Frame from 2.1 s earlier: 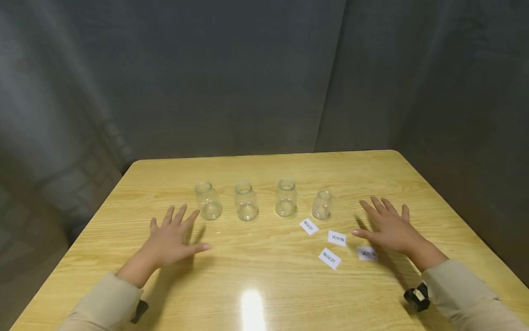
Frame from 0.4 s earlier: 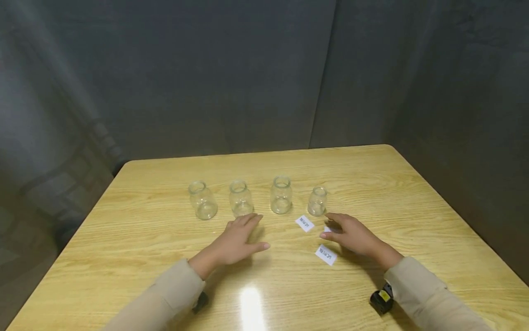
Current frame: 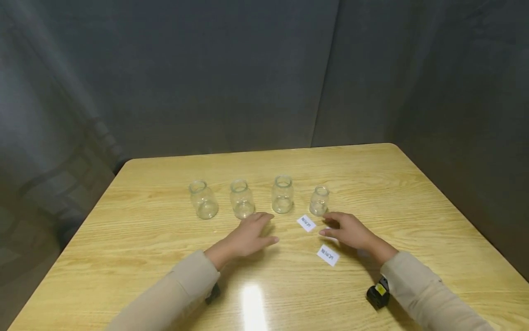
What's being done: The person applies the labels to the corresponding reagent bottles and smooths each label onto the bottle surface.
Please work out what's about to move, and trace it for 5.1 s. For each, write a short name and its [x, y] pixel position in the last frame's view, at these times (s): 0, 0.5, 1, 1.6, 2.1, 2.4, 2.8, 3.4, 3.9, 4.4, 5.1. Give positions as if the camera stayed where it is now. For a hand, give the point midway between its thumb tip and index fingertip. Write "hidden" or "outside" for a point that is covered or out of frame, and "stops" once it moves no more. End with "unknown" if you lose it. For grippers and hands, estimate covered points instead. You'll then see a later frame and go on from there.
left hand: [278, 228] [291, 224] [298, 222] [302, 223] [301, 223] [302, 224] [307, 226] [301, 222] [298, 220] [298, 218] [296, 227]
right hand: [326, 225] [321, 225] [315, 228] [314, 230] [315, 231] [316, 230] [315, 233] [313, 225] [309, 222] [306, 221] [304, 221]

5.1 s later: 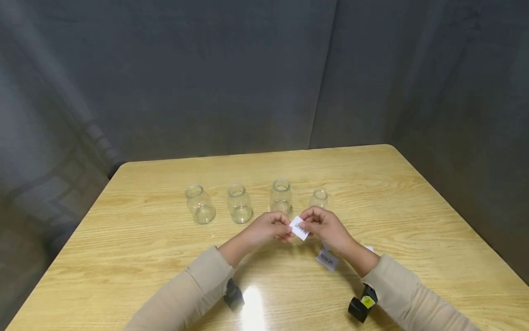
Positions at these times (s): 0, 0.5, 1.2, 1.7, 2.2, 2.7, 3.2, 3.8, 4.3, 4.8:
blank label backing paper: hidden hidden hidden hidden hidden [287, 237] [284, 237] [284, 241] [287, 248] [294, 249]
left hand: [295, 231] [296, 233] [294, 236] [293, 234] [296, 237] [287, 237] [284, 237] [280, 241] [283, 240] [294, 235]
right hand: [303, 225] [302, 232] [302, 233] [301, 234] [297, 238] [300, 238] [300, 237] [303, 233] [304, 230] [302, 228]

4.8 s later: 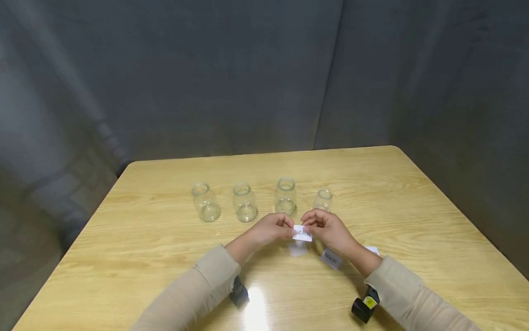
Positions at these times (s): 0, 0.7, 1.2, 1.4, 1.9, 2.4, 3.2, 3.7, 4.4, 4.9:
white printed label: [303, 233] [314, 222] [319, 217] [322, 218] [324, 214] stops
left hand: [298, 234] [313, 223] [317, 216] [320, 218] [322, 214] stops
right hand: [306, 227] [323, 222] [330, 217] [333, 218] [335, 215] [336, 214] [335, 204] [332, 210] stops

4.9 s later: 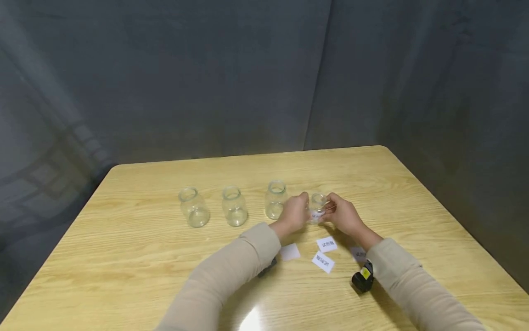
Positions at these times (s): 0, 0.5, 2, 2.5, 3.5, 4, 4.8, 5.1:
white printed label: [326, 244] [326, 244] [323, 244] [325, 240] [320, 234] stops
left hand: [314, 213] [311, 210] [315, 239] [321, 241] [317, 233] stops
right hand: [325, 213] [326, 213] [332, 244] [333, 241] [326, 232] stops

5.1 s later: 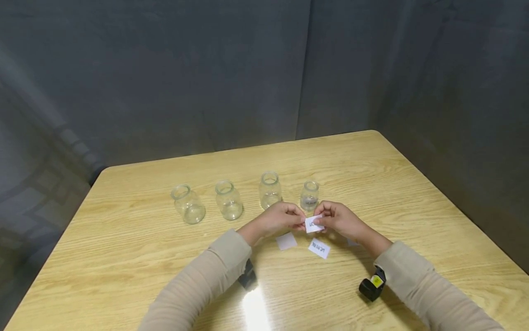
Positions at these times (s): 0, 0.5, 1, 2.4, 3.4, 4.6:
white printed label: [314, 223] [308, 221] [308, 223] [308, 226] [298, 227] [282, 219]
blank label backing paper: hidden hidden hidden [299, 225] [275, 241] [265, 242]
left hand: [309, 223] [304, 221] [312, 225] [300, 224] [274, 238] [274, 223]
right hand: [319, 222] [320, 220] [311, 227] [315, 228] [303, 224] [284, 216]

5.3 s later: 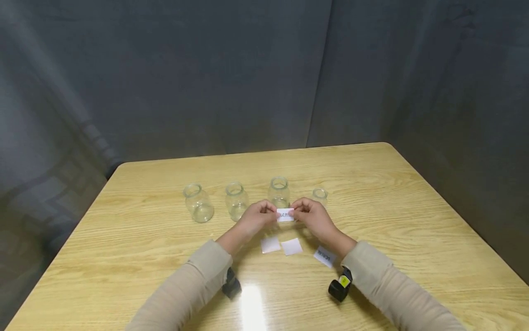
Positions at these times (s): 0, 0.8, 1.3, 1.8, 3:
left hand: [282, 216] [279, 209] [278, 208] [277, 208] [276, 203]
right hand: [293, 212] [292, 209] [291, 207] [290, 205] [289, 200]

